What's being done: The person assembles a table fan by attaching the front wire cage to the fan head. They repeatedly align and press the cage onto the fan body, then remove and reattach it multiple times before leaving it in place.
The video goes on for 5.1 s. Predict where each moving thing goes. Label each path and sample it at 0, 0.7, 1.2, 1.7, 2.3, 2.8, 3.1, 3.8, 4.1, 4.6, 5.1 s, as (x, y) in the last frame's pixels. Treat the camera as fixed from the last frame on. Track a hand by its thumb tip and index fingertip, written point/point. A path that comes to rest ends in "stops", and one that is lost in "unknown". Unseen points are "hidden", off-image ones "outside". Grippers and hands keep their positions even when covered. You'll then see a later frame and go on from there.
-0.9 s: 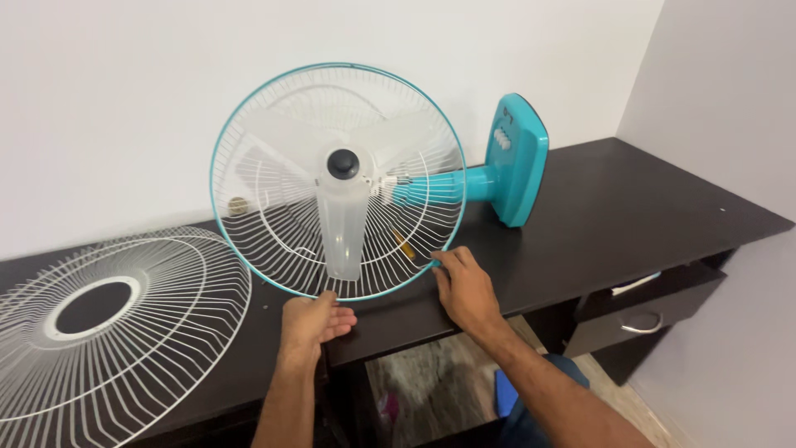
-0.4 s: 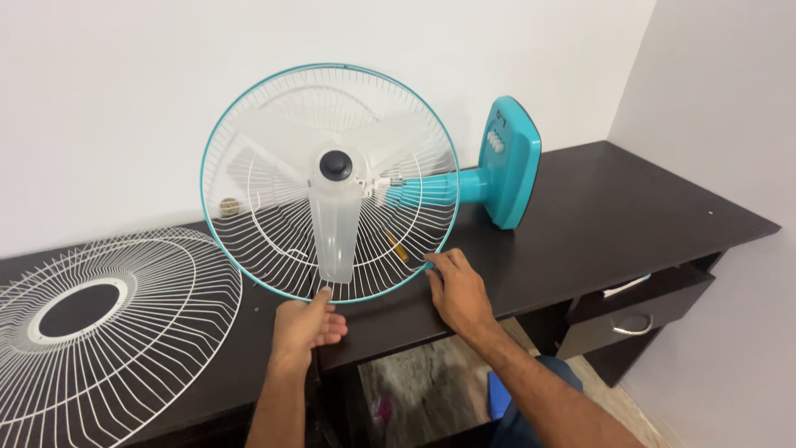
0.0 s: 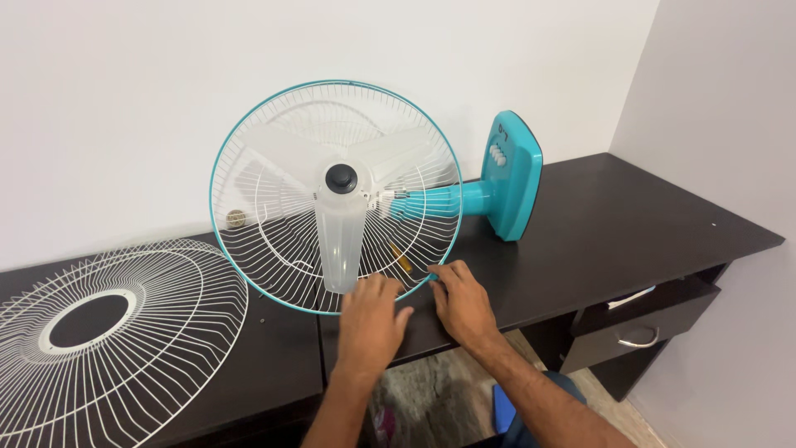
teal-rimmed wire fan cage: (336, 197) (337, 202) (337, 200) (339, 204) (340, 204) (338, 211) (341, 216) stops
left hand: (407, 310)/(395, 295) (413, 302)/(407, 296) (407, 297)/(403, 297) (412, 303)/(408, 300) (374, 275)/(363, 266) (225, 215)/(209, 207) (229, 171)/(228, 172) (233, 166)/(229, 170) (229, 165)/(225, 171) (231, 164)/(227, 173) (231, 167)/(226, 178)

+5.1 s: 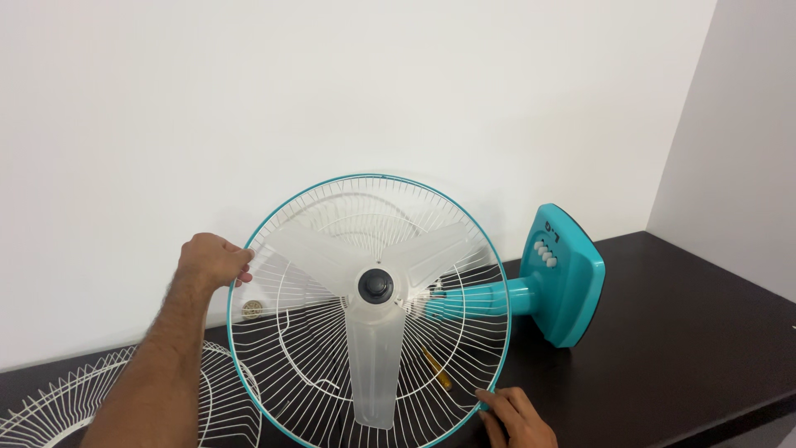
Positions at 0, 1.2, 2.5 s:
teal-rimmed wire fan cage: (369, 312) (370, 317) (357, 302)
left hand: (249, 255)/(243, 266) (253, 256)/(253, 266) (387, 192)/(392, 186)

